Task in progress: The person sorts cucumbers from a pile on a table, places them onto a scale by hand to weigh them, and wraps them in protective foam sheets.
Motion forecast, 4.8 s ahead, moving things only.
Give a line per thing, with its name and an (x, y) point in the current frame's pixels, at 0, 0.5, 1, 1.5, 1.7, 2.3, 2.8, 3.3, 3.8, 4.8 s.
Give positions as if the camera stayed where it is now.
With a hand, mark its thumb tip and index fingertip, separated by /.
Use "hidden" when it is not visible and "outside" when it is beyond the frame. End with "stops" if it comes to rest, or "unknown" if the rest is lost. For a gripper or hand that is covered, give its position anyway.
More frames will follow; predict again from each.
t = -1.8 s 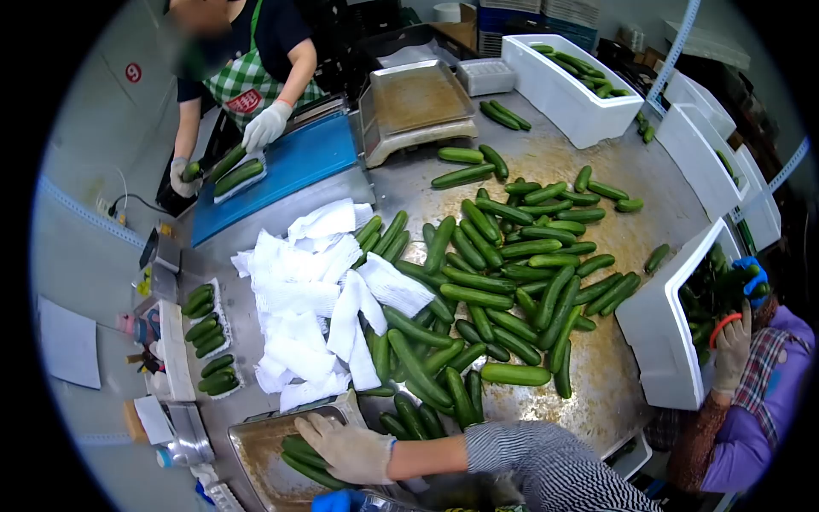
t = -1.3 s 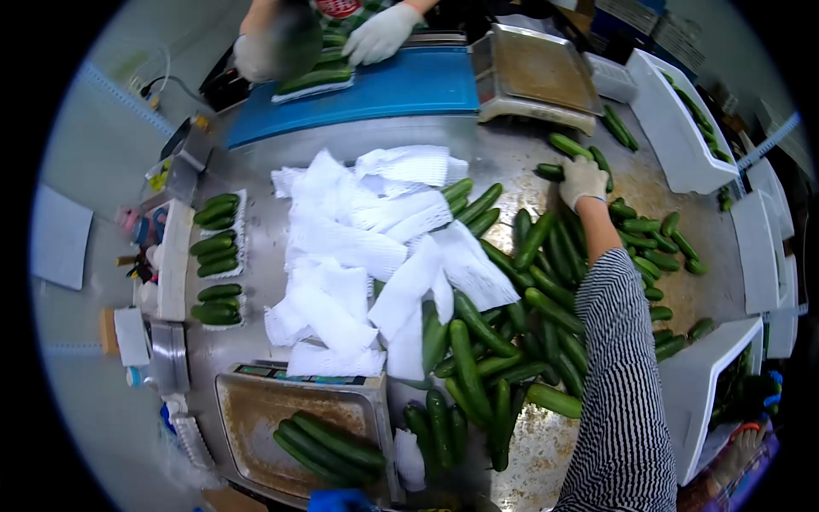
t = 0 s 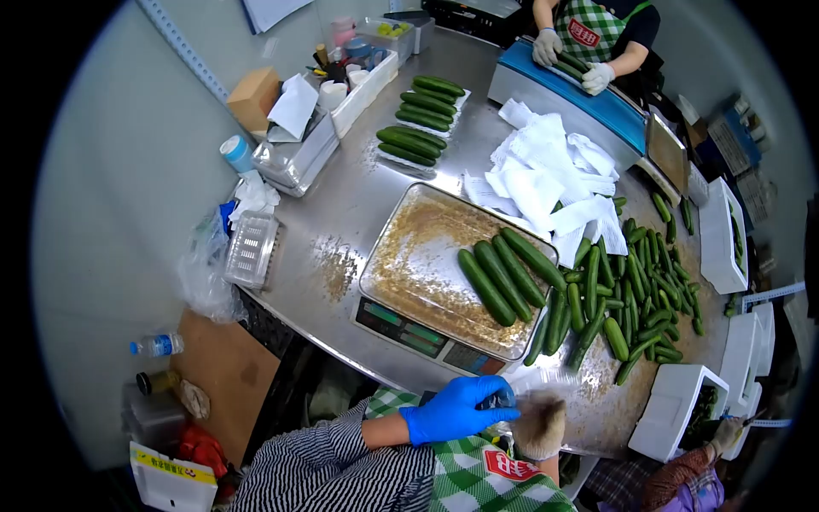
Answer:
clear plastic tray: (496, 399) (374, 316) (347, 258) (427, 311) (401, 318) (424, 365) (466, 404) (500, 418) (524, 422) hidden
white foam net sheet: hidden hidden (559, 216) (434, 320) (435, 323) (431, 358) (469, 398) (502, 414) (524, 418) (544, 405)
dark green cucumber: (531, 257) (531, 257) (531, 257) (531, 257) (531, 257) (531, 257) (531, 255) (576, 314) hidden hidden
left hand: (511, 416)/(507, 403) (366, 338)/(360, 320) (332, 299)/(327, 285) (402, 318)/(405, 314) (362, 307)/(364, 301) (403, 387)/(406, 381) (423, 411)/(458, 408) (467, 423)/(487, 414) (497, 422)/(511, 417) (526, 412)/(534, 404)
right hand: (572, 403)/(540, 391) (570, 259)/(565, 256) (553, 194)/(560, 188) (454, 348)/(447, 322) (495, 343)/(490, 331) (466, 381)/(463, 363) (548, 279)/(559, 269) (577, 342)/(594, 330) (644, 343)/(659, 346) (675, 320)/(679, 318)

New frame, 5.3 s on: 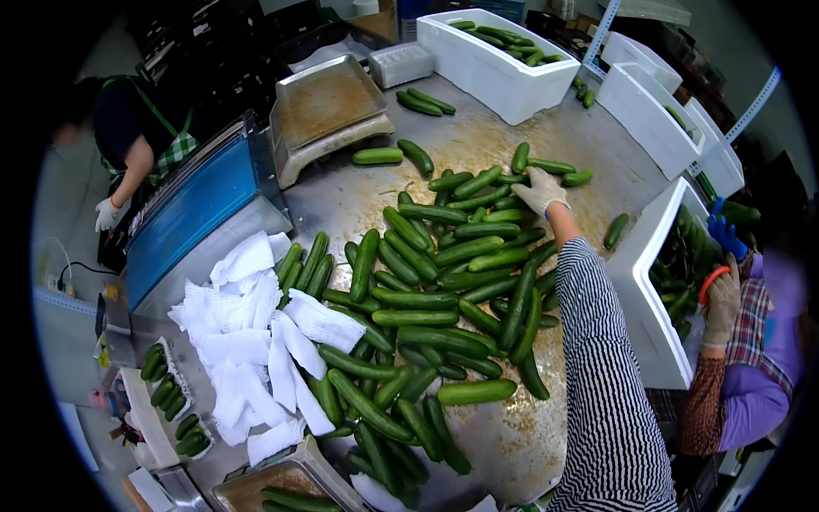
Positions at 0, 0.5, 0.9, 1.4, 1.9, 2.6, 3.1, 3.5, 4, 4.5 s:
slightly curved green cucumber: hidden hidden (327, 468) outside outside outside (280, 510) (287, 496) (382, 392) (382, 392)
slim green cucumber: hidden hidden hidden hidden hidden hidden hidden hidden (424, 296) (439, 278)

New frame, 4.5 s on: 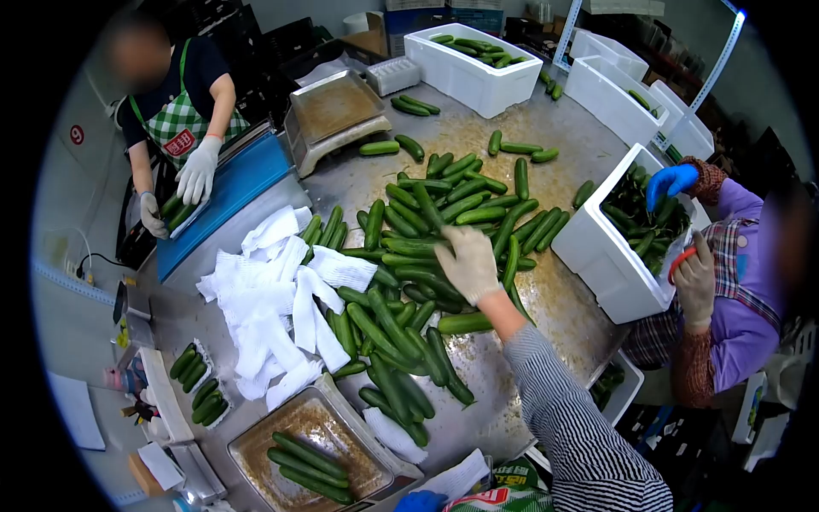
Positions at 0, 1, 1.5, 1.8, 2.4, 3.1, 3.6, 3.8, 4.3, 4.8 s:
clear plastic tray: (451, 499) (465, 487) outside outside outside outside hidden hidden hidden hidden
white foam net sheet: (456, 479) (459, 483) outside outside outside outside (461, 494) (463, 486) (469, 471) (474, 461)
slim green cucumber: (430, 210) (301, 436) (315, 430) (315, 430) (310, 435) (388, 318) (392, 327) stops
short green cucumber: (518, 305) (518, 305) (518, 305) (518, 305) (518, 305) (518, 305) (527, 298) (537, 282) (544, 266) (541, 217)
left hand: (441, 511)/(444, 497) (453, 511)/(453, 501) outside outside outside outside outside/(448, 508) outside/(448, 499) (446, 498)/(454, 484) (452, 491)/(459, 475)
right hand: (438, 250)/(447, 237) (333, 449)/(317, 444) outside outside (325, 508)/(310, 497) (385, 376)/(386, 347) (526, 304)/(531, 303) (547, 280)/(538, 284) (554, 255)/(539, 255) (536, 221)/(552, 215)

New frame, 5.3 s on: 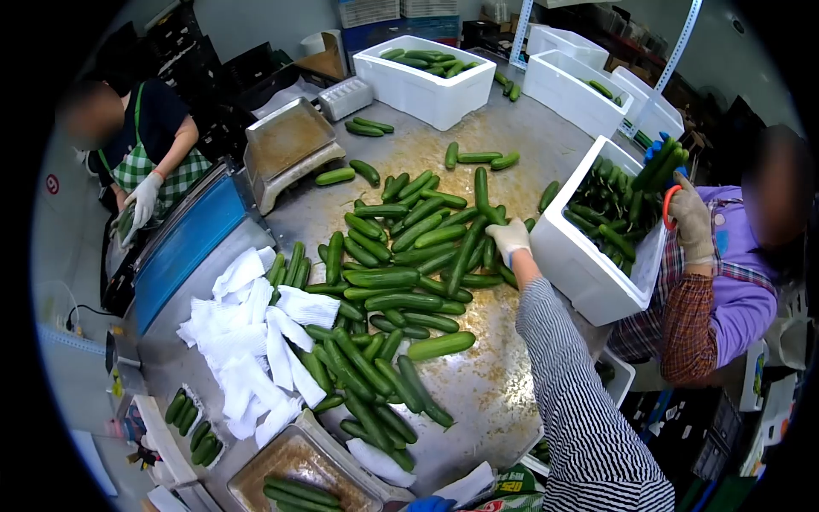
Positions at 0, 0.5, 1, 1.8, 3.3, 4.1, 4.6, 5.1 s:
white foam net sheet: (466, 486) (464, 495) (466, 501) outside outside outside outside outside
straight green cucumber: hidden (436, 239) (292, 436) (307, 477) (307, 477) (306, 441) (315, 421) (291, 477)
small curved cucumber: hidden hidden (289, 450) (309, 482) (301, 464) stops
left hand: outside/(454, 499) outside/(454, 509) outside outside outside outside outside outside
right hand: (490, 227)/(500, 225) (430, 261)/(427, 246) (287, 470)/(284, 439) (359, 471)/(365, 474) (307, 487)/(288, 475) (323, 477)/(322, 465) (339, 455)/(336, 437) (319, 506)/(301, 496)

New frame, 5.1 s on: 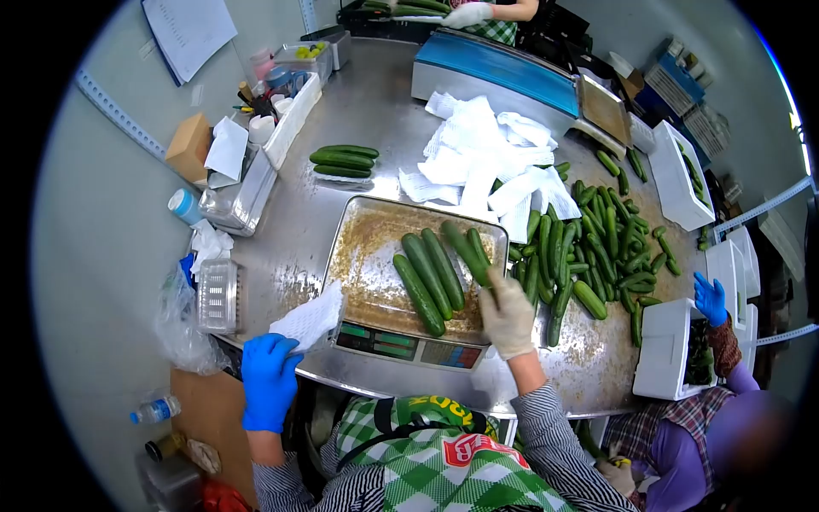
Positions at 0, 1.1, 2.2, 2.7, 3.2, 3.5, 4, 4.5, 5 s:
clear plastic tray: (312, 326) (296, 314) (352, 314) (362, 293) (373, 269) (380, 254) (326, 294) (289, 313) (288, 301)
white foam net sheet: (308, 319) (292, 308) (347, 307) (368, 274) (394, 236) (377, 247) (321, 289) (282, 309) (281, 295)
straight green cucumber: (467, 253) (455, 263) (455, 263) (455, 263) (455, 263) (455, 263) (455, 263) (447, 251) (446, 251)
long dark cucumber: (443, 269) (536, 246) (506, 253) (543, 234) (570, 219) (570, 219) (570, 219) hidden hidden
light green cucumber: hidden hidden hidden (636, 277) (640, 272) (577, 253) (441, 259) stops
left hand: (296, 358)/(292, 346) (283, 350)/(277, 337) (327, 353)/(321, 340) unknown
right hand: (489, 291)/(493, 269) (552, 275)/(547, 275) (535, 282)/(539, 277) unknown

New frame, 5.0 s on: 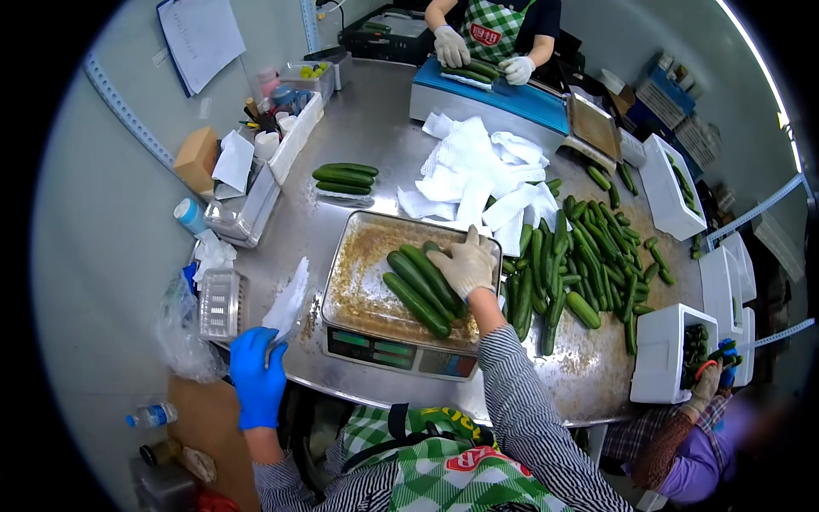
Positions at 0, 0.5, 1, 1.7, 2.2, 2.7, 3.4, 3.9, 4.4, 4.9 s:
clear plastic tray: (293, 305) (280, 317) (291, 331) (301, 294) (295, 278) (299, 284) (303, 296) (314, 284) (307, 286) (328, 293)
white foam net sheet: (287, 300) (274, 313) (286, 325) (296, 287) (290, 272) (295, 274) (301, 287) (313, 275) (305, 278) (326, 285)
straight green cucumber: (443, 262) (534, 249) (559, 242) (558, 232) (558, 232) hidden hidden hidden hidden hidden
small curved cucumber: (477, 267) (477, 270) (477, 270) (492, 256) (458, 282) (458, 282) (461, 273) (441, 255) (448, 269) (434, 263)
left hand: (280, 349)/(271, 334) (271, 358)/(262, 345) (282, 370)/(275, 357) (287, 331)/(280, 316) (279, 315)/(275, 300) (283, 317)/(279, 301) (282, 320)/(281, 306) (291, 303)/(293, 290) (287, 311)/(287, 295) (306, 316)/(309, 301)
right hand: (434, 256)/(450, 255) (551, 239)/(530, 226) (558, 264)/(549, 266) (478, 276)/(484, 263) (536, 259)/(538, 258) (526, 282)/(537, 267) (449, 294)/(464, 273) (427, 255)/(431, 230) (454, 285)/(457, 254) (423, 284)/(435, 235)

